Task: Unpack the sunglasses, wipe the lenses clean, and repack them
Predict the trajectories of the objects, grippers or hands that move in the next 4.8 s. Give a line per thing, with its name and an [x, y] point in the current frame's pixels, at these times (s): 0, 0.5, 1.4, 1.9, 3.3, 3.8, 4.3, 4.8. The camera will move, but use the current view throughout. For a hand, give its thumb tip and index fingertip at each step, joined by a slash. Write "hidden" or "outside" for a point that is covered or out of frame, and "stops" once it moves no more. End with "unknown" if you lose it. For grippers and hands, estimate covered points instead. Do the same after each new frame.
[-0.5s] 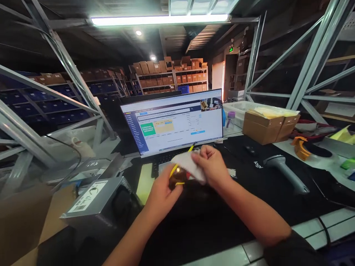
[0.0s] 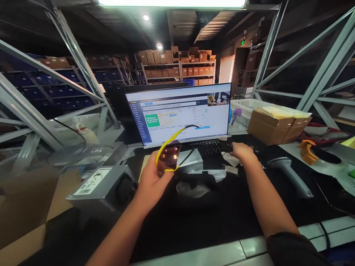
yellow-framed sunglasses: [169, 155] [156, 151] [163, 158] [158, 155] [166, 166] [171, 164] [182, 165] [211, 148]
translucent lens film: [215, 174] [215, 174] [220, 143] [200, 151] [163, 158] [174, 164] hidden hidden
left hand: [174, 167]/[169, 151] [162, 152]/[162, 150] [165, 156]/[168, 153] [158, 152]/[164, 151] [164, 159]/[166, 156] [174, 163]/[175, 153] [181, 180]/[184, 157] [188, 173]/[189, 160]

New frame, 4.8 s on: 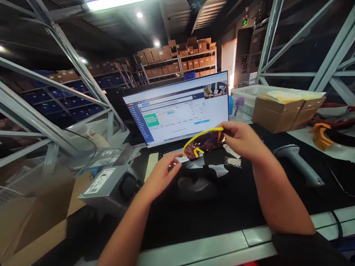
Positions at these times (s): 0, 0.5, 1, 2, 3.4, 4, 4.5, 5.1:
yellow-framed sunglasses: [204, 143] [223, 129] [224, 128] [191, 169] [182, 206] [186, 192] [187, 183] [194, 194]
white protective sleeve: [219, 170] [219, 170] [213, 163] [170, 177] [177, 196] [174, 190] [171, 175] [179, 184]
left hand: [184, 169]/[185, 156] [207, 164]/[208, 165] [199, 158]/[199, 160] [173, 191]/[172, 187] [168, 191]/[167, 193] [179, 178]/[183, 180] [168, 194]/[165, 195] [179, 210]/[185, 215]
right hand: [215, 136]/[212, 138] [233, 124]/[231, 125] [235, 124]/[232, 123] [201, 166]/[201, 164] [203, 199]/[187, 204] [194, 193]/[190, 196] [191, 192]/[191, 190] [199, 192]/[197, 195]

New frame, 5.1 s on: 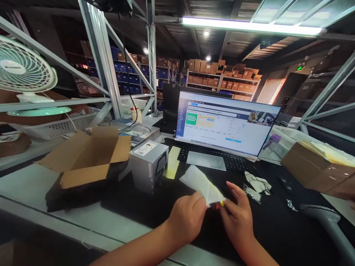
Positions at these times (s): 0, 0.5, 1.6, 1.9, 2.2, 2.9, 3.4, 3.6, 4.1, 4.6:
white protective sleeve: [201, 185] hidden [245, 175] [245, 175] [245, 176] [244, 176] [231, 184] [225, 184] [230, 178] [238, 186]
gray drawstring pouch: hidden [218, 195] [193, 184] [195, 171] [191, 173] [185, 180] [186, 178] [184, 180] [184, 177] [187, 183]
left hand: [205, 206]/[205, 214] [214, 204]/[216, 205] [197, 163]/[192, 161] [196, 178]/[192, 165] [185, 194]/[185, 179] [197, 229]/[207, 225] [197, 215]/[200, 211] [179, 199]/[178, 189] [176, 189]/[180, 186] [179, 190]/[185, 190]

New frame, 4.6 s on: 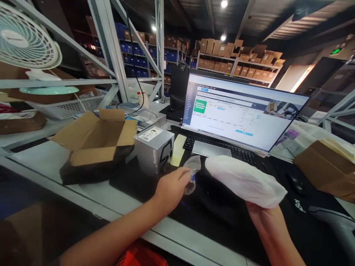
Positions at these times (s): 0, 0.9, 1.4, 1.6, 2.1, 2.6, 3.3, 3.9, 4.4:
white protective sleeve: [245, 181] [220, 197] [212, 202] [214, 197] [233, 198] hidden hidden hidden hidden
gray drawstring pouch: [191, 172] [195, 178] [187, 174] [190, 172] [206, 164] [227, 180] [219, 191] [218, 181] [222, 172]
left hand: [183, 178]/[189, 179] [188, 188]/[198, 179] [179, 191]/[193, 174] [185, 190]/[198, 171] [205, 189]/[223, 171] [226, 216]/[252, 204] [219, 221]/[222, 223] [204, 218]/[203, 219] [199, 179]/[200, 181]
right hand: [256, 180]/[251, 173] [232, 201]/[224, 201] [228, 206]/[219, 208] [226, 203]/[220, 214] [239, 202]/[233, 198] [237, 198]/[231, 199] [238, 219]/[232, 210] [276, 175]/[278, 171] unknown

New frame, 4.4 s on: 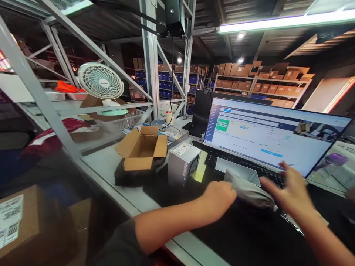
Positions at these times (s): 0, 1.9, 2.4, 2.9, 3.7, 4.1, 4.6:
gray drawstring pouch: [250, 192] hidden [304, 204] [317, 209] [233, 214] [247, 214] [252, 221]
black zippered glasses case: [251, 208] [251, 208] [251, 208] [251, 208] [251, 208] [245, 228] [249, 233]
small white card: hidden hidden [203, 118] [267, 209] [240, 231] hidden hidden

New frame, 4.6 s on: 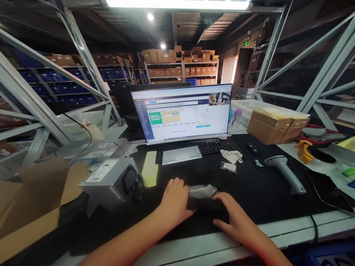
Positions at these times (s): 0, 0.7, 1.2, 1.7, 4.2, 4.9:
black zippered glasses case: [203, 202] [202, 193] [196, 199] [187, 177] [252, 159] [253, 169]
silver box tray: [181, 154] [181, 154] [181, 154] [181, 154] [198, 185] [198, 183]
small clear plastic packet: [229, 167] [229, 167] [229, 167] [229, 167] [205, 182] [205, 181]
left hand: [194, 210]/[188, 195] [198, 207]/[201, 176] [197, 212]/[197, 186] [198, 203]/[177, 168] [190, 197]/[197, 192] [191, 184]/[194, 185]
right hand: [218, 220]/[211, 200] [226, 199]/[226, 201] [189, 185]/[194, 189] [202, 182]/[203, 195] [260, 150]/[256, 145] [256, 156]/[250, 154]

